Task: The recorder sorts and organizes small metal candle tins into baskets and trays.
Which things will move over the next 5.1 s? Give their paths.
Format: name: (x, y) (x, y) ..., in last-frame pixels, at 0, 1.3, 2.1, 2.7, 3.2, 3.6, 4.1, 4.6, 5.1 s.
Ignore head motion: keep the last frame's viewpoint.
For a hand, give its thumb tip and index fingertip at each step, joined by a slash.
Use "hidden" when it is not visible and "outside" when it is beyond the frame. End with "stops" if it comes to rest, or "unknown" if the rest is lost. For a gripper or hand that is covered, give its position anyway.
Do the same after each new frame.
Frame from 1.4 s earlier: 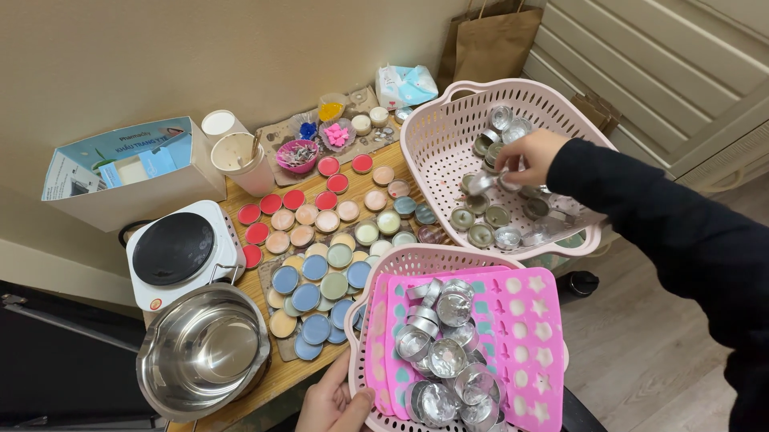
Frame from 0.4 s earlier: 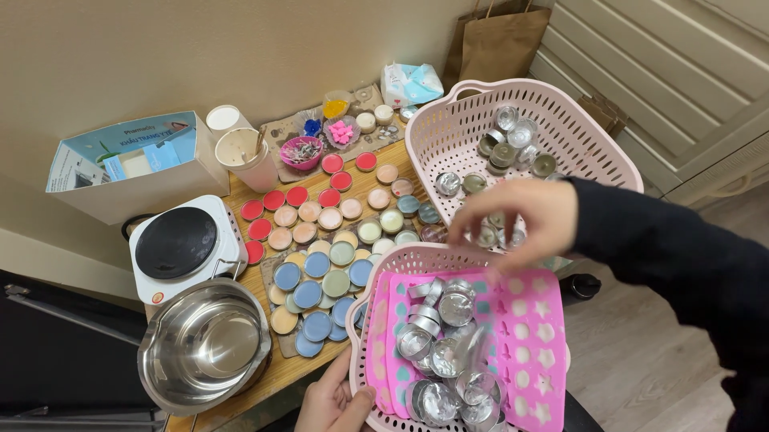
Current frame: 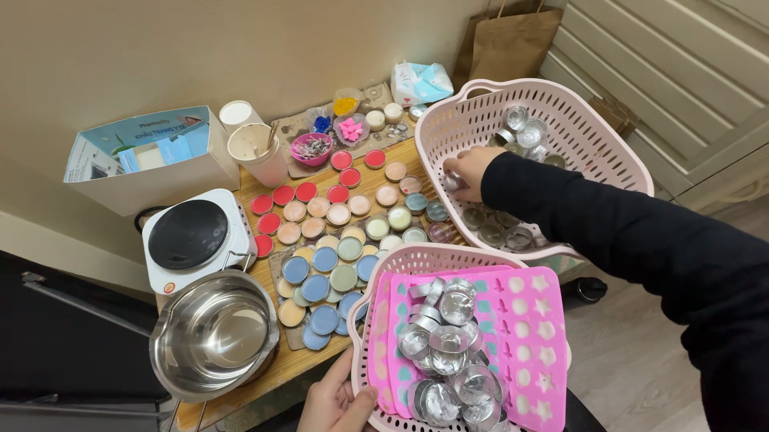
empty silver tealight tin: (518, 239) (503, 236) (516, 229) (502, 233) (484, 324) hidden hidden hidden hidden
right hand: (457, 198)/(452, 173) (508, 237)/(532, 232) (529, 229)/(505, 231) (512, 235)/(501, 231) (493, 311)/(477, 303) (518, 242)/(497, 210) (559, 220)/(538, 186) (550, 179)/(541, 170) (513, 285)/(479, 246)

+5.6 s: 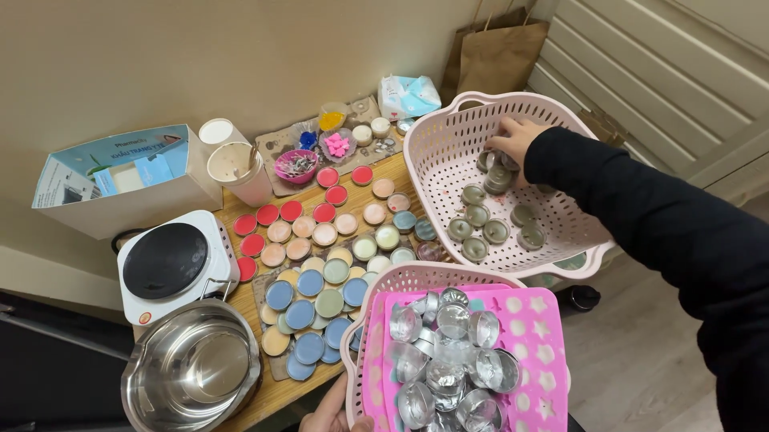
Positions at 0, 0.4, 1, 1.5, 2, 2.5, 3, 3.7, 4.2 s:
small pink perforated basket: (452, 364) (450, 363) (452, 365) (448, 363) (405, 359) (364, 312) (369, 295) (385, 294) (389, 298)
bunch of empty silver tins: (509, 144) (509, 162) (525, 153) (459, 355) hidden hidden hidden hidden hidden
empty silver tealight tin: hidden (542, 193) (542, 193) (542, 193) (542, 193) (542, 193) (542, 193) (529, 159) (400, 271)
left hand: (362, 411)/(351, 367) (363, 411)/(353, 364) (361, 414)/(353, 362) (360, 413)/(353, 352) (313, 418)/(306, 357) (293, 396)/(277, 338) (317, 376)/(291, 325) (327, 371)/(301, 316) (332, 374)/(307, 315)
right hand: (524, 185)/(486, 148) (519, 190)/(494, 155) (521, 181)/(505, 147) (479, 379)/(429, 354) (490, 394)/(429, 323) (544, 298)/(535, 247) (550, 198)/(533, 159) (522, 182)/(515, 149) (444, 302)/(398, 237)

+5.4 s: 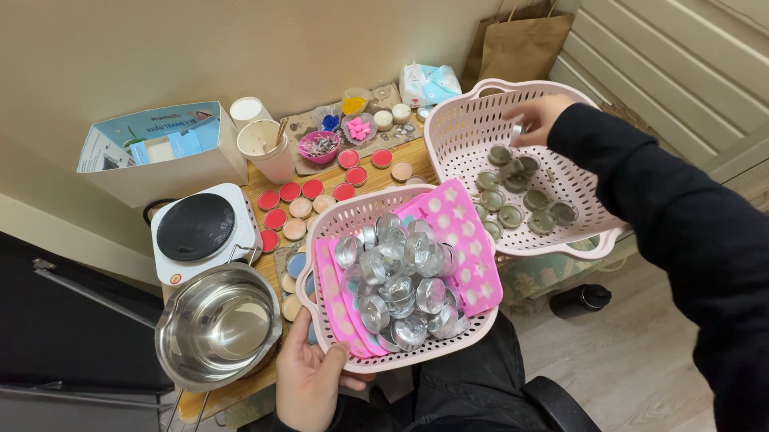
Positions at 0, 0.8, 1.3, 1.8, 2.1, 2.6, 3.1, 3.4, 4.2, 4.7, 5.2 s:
small pink perforated basket: (399, 278) (442, 328) (561, 359) (595, 295) (579, 273) (571, 286) (578, 267) stops
large pink perforated basket: (531, 168) (531, 168) (531, 168) (531, 168) (531, 168) (531, 168) (531, 168) (543, 163) (548, 158) (543, 154) (543, 152)
left hand: (343, 344)/(317, 289) (365, 387)/(336, 320) (477, 380)/(473, 317) (547, 315)/(538, 280) (541, 287)/(525, 259) (550, 299)/(548, 276) (592, 284)/(590, 249) (512, 231)/(494, 203) (460, 211)/(456, 158) stops
right hand: (514, 146)/(508, 120) (542, 315)/(543, 231) (640, 368)/(628, 320) (672, 307)/(647, 302) (632, 275)/(614, 268) (617, 286)/(602, 280) (683, 231)/(675, 218) (611, 209)/(634, 175) (638, 191)/(736, 141) (519, 204)/(514, 174) (510, 199)/(523, 177)

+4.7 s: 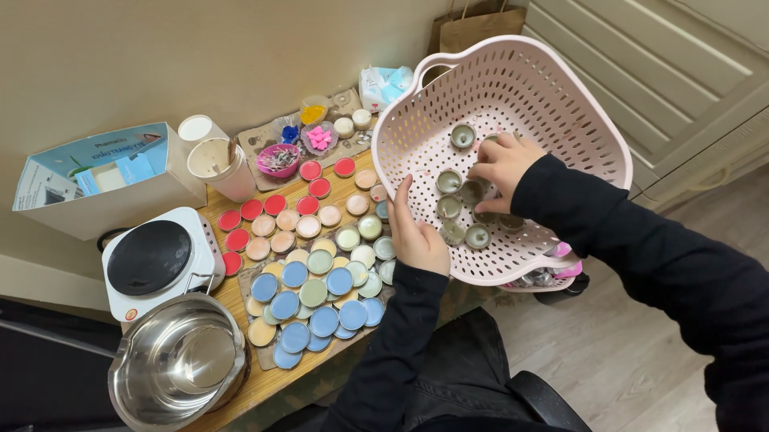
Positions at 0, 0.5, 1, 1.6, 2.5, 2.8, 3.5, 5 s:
olive green tealight candle: (448, 182) (448, 182) (448, 182) (448, 182) (464, 180) (489, 227) (496, 224) (496, 224)
olive green tealight candle: hidden hidden hidden hidden hidden (500, 167) (510, 184) hidden
left hand: (420, 229)/(406, 176) (420, 228)/(406, 175) (418, 227)/(406, 177) (421, 228)/(407, 176) (421, 226)/(407, 176) (422, 227)/(409, 175) (422, 227)/(409, 176) (323, 299)/(300, 267)
right hand: (484, 210)/(477, 179) (475, 205)/(486, 181) (480, 252)/(469, 226) (482, 210)/(492, 184) (458, 194)/(460, 165) (497, 245)/(488, 215) (509, 191)/(508, 161) (620, 159)/(637, 134)

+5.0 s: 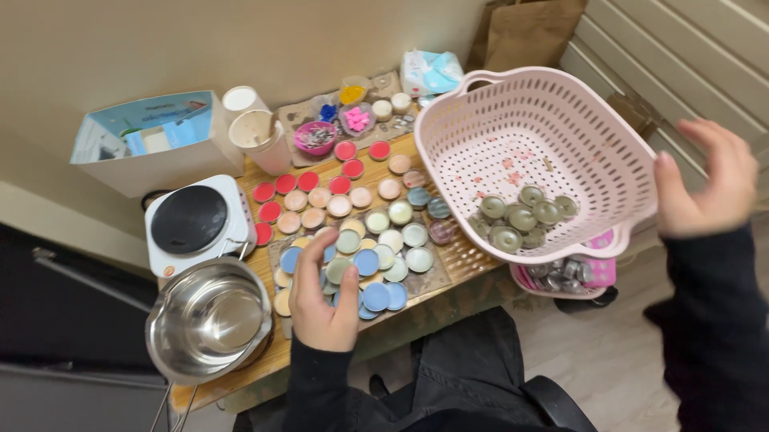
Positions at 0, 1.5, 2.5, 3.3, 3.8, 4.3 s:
blue tealight candle: hidden (462, 149) (472, 161) (449, 171) stops
blue tealight candle: hidden (491, 155) hidden (452, 154) stops
blue tealight candle: (394, 295) (394, 295) (394, 295) (430, 291) (455, 153) (447, 157)
left hand: (347, 267)/(328, 234) (468, 164)/(466, 114) (472, 126)/(481, 100) (356, 295)/(340, 275) (372, 318)/(340, 288) (367, 303)/(344, 285)
right hand: (665, 157)/(687, 132) (496, 171)/(494, 149) (547, 153)/(539, 137) (436, 314)/(434, 271) (458, 165)/(467, 143) (467, 221)/(464, 201)

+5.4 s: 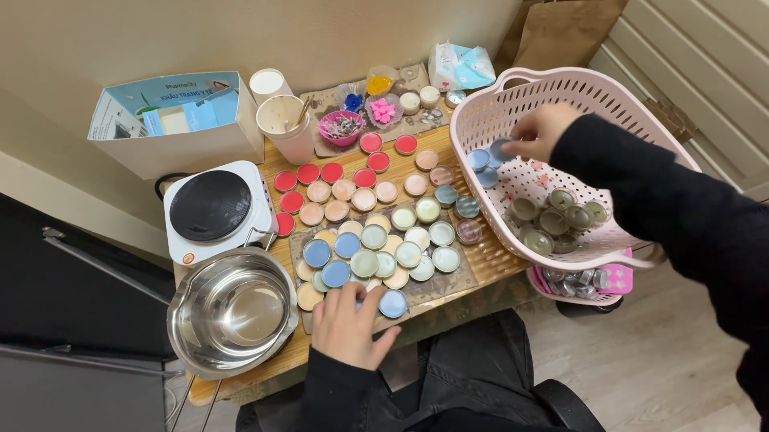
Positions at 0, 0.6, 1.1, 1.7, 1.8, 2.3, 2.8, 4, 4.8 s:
blue tealight candle: (502, 149) (472, 154) (472, 154) (472, 154) (472, 154) (472, 154) (472, 154) (472, 154) hidden
blue tealight candle: (393, 304) (388, 307) (445, 302) (486, 163) (485, 170) stops
blue tealight candle: hidden hidden hidden (361, 310) (361, 310) (361, 310) (361, 310) (457, 297) (494, 148)
blue tealight candle: hidden hidden (338, 310) (338, 312) (339, 311) (340, 313) (330, 316) (366, 310) (485, 133)
left hand: (396, 331)/(382, 288) (397, 325)/(380, 297) (450, 321)/(431, 287) (364, 324)/(335, 304) (366, 326)/(336, 303) (360, 330)/(339, 300) (345, 326)/(320, 302) (380, 323)/(352, 286) (491, 148)/(482, 109)
right hand: (505, 147)/(517, 147) (496, 148)/(499, 128) (456, 310)/(450, 302) (493, 160)/(497, 154) (491, 166)/(493, 157) (500, 217)/(492, 196) (369, 334)/(380, 293) (465, 324)/(466, 276) (500, 163)/(502, 138)

